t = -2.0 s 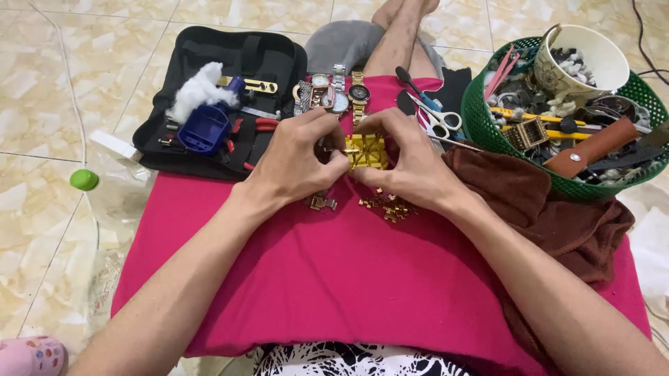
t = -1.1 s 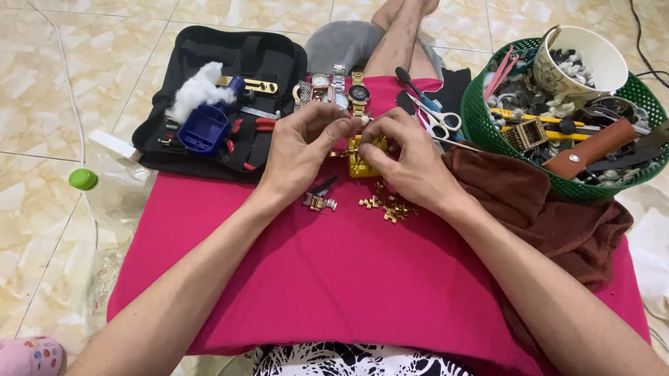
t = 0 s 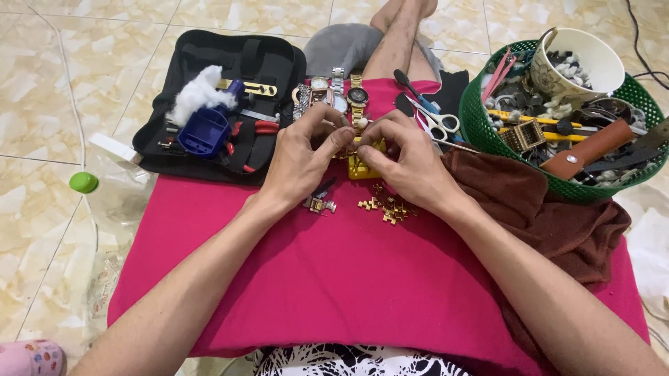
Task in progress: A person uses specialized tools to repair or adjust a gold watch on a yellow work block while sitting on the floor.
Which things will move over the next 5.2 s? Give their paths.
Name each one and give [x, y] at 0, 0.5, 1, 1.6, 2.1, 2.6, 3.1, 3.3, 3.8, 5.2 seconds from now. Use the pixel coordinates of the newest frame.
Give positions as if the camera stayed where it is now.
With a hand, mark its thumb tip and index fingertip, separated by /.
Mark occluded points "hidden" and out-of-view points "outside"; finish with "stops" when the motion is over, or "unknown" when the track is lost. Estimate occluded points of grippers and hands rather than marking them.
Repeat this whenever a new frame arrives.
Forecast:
small watchmaker's hammer: [363, 123] [363, 123] [363, 123] [364, 123] [371, 100] [361, 110] [362, 107] [366, 109] [363, 120] [381, 108]
thin metal pin punch: [344, 123] [347, 124] [357, 136] [358, 140] [357, 138] [353, 134] [354, 133] [358, 137] [356, 138] [360, 141]
left hand: [355, 128]/[351, 130] [356, 130]/[353, 130] [361, 141]/[365, 131] [360, 143]/[362, 134] [360, 144]/[360, 138] [356, 141]/[355, 137] [357, 142]/[357, 137] [358, 144]/[363, 134] stops
right hand: [365, 152]/[363, 146] [364, 150]/[362, 145] [375, 145]/[371, 137] [403, 133]/[406, 126] [406, 120]/[398, 118] [403, 130]/[391, 123] [406, 130]/[398, 123] [413, 129]/[402, 124] [417, 131]/[405, 131] [427, 129]/[416, 129]

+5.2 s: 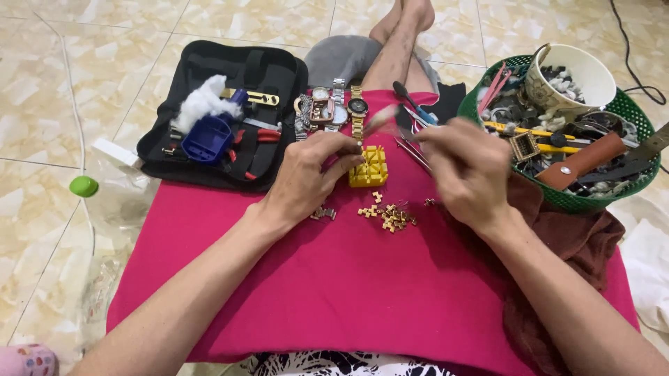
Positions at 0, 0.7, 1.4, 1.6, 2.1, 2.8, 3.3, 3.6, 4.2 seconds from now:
small watchmaker's hammer: [380, 119] [386, 116] [380, 106] [379, 109] [370, 118] [366, 124] [363, 134] stops
thin metal pin punch: [360, 150] [359, 150] [356, 147] [354, 147] [356, 151] [356, 151] [337, 130] stops
left hand: [359, 156]/[364, 148] [358, 158]/[362, 148] [356, 151]/[360, 146] [355, 151]/[358, 146] [357, 154]/[360, 149] [356, 159]/[359, 151] [350, 143]/[350, 132] [350, 140]/[348, 132] [356, 147]/[349, 136]
right hand: [425, 140]/[414, 139] [429, 140]/[417, 137] [427, 131]/[417, 130] [426, 133]/[415, 133] [422, 137]/[408, 139] [412, 143]/[404, 143] [392, 147]/[388, 136] [360, 157]/[360, 150] [362, 162]/[361, 161]

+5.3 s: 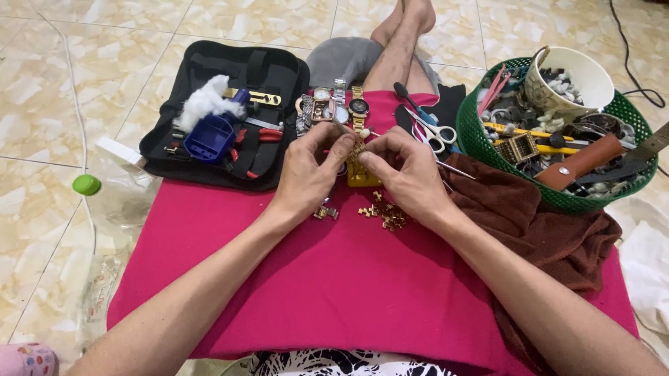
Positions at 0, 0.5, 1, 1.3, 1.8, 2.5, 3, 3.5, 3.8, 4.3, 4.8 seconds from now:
small watchmaker's hammer: [365, 134] [364, 134] [366, 131] [371, 121] [375, 117] [380, 110] [369, 125] [357, 144] [390, 97] [374, 129] [375, 123]
thin metal pin punch: [345, 131] [346, 146] [348, 147] [351, 147] [357, 152] hidden hidden hidden hidden [330, 120] [339, 119]
gold watch with link band: [344, 167] hidden hidden hidden hidden hidden hidden hidden hidden hidden [350, 152]
left hand: [351, 137]/[357, 136] [354, 154]/[356, 147] [353, 155]/[351, 155] [355, 159]/[355, 151] [356, 156]/[359, 150] [354, 158]/[355, 155] [356, 157]/[357, 154] [353, 155]/[353, 155] [353, 157]/[354, 154] [343, 135]/[336, 143] [350, 127]/[352, 132]
right hand: [364, 155]/[363, 153] [399, 155]/[398, 142] [403, 150]/[398, 141] [405, 141]/[399, 134] [409, 131]/[401, 127] [412, 128]/[406, 130] [401, 136]/[396, 144] [389, 149]/[388, 155] [419, 117]/[416, 118] [402, 141]/[402, 133] [362, 152]/[359, 151]

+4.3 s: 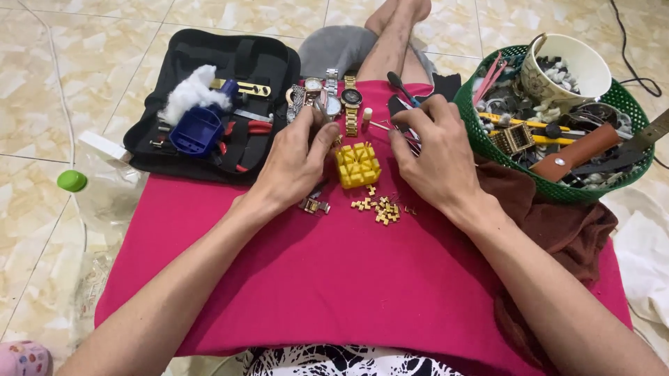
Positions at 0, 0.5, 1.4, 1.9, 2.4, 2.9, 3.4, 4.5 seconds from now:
thin metal pin punch: [321, 111] [331, 110] [328, 108] [330, 111] [337, 118] [334, 112] hidden [333, 117]
gold watch with link band: hidden [343, 144] [339, 165] stops
left hand: [334, 126]/[329, 135] [342, 117]/[345, 123] [336, 117]/[341, 128] [340, 117]/[340, 133] [348, 111]/[358, 121] [350, 117]/[360, 105] [347, 118]/[345, 112] [342, 107]/[350, 102]
right hand: [396, 132]/[396, 123] [355, 143]/[352, 142] [357, 149]/[352, 150] [353, 137]/[349, 140] [356, 139]/[354, 146] [353, 142]/[350, 150] [348, 146]/[349, 154] [352, 140]/[349, 150]

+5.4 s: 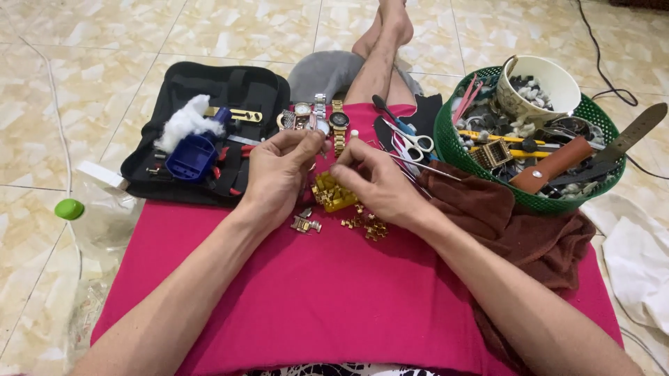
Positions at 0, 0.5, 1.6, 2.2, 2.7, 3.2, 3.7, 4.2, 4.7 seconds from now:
thin metal pin punch: [314, 126] [324, 136] [310, 133] hidden hidden hidden hidden hidden hidden
gold watch with link band: [322, 193] [322, 193] [322, 193] [319, 192] [316, 183] [310, 173] [312, 178] stops
left hand: [324, 133]/[321, 134] [330, 139]/[338, 118] [311, 136]/[315, 120] [295, 146]/[316, 139] [309, 181]/[325, 142] [311, 181]/[320, 156] [310, 180]/[321, 167] stops
right hand: [333, 170]/[335, 174] [343, 157]/[338, 167] [359, 217]/[371, 213] [321, 205]/[315, 177] [322, 194]/[322, 177] [332, 177]/[326, 164] [336, 180]/[330, 171] [334, 195]/[330, 170] [336, 184]/[332, 174]

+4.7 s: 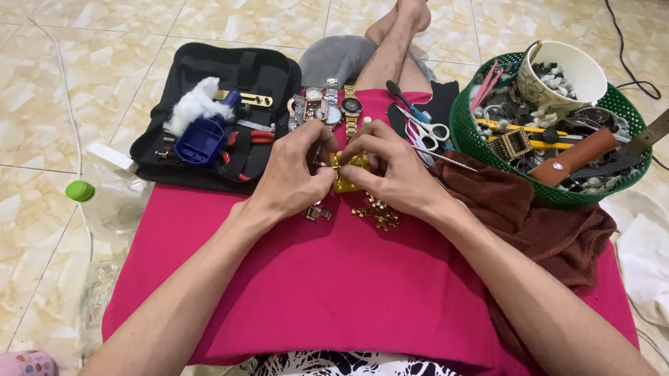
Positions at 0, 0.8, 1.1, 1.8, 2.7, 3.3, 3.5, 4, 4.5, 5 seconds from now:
gold watch with link band: [327, 164] [321, 152] [323, 152] [327, 157] [327, 172] [321, 175] stops
left hand: [323, 171]/[335, 153] [318, 152]/[327, 131] [315, 142]/[321, 125] [314, 144]/[326, 146] [316, 146]/[332, 151] [337, 138]/[339, 131] [337, 144]/[338, 140] [338, 149]/[339, 143] stops
right hand: [349, 171]/[345, 160] [350, 156]/[343, 144] [340, 171]/[340, 143] [345, 160]/[341, 149] [346, 167]/[343, 161] [347, 168]/[344, 161] [349, 165]/[345, 159] [349, 164]/[345, 159] [349, 164]/[347, 159] [343, 174]/[345, 160]

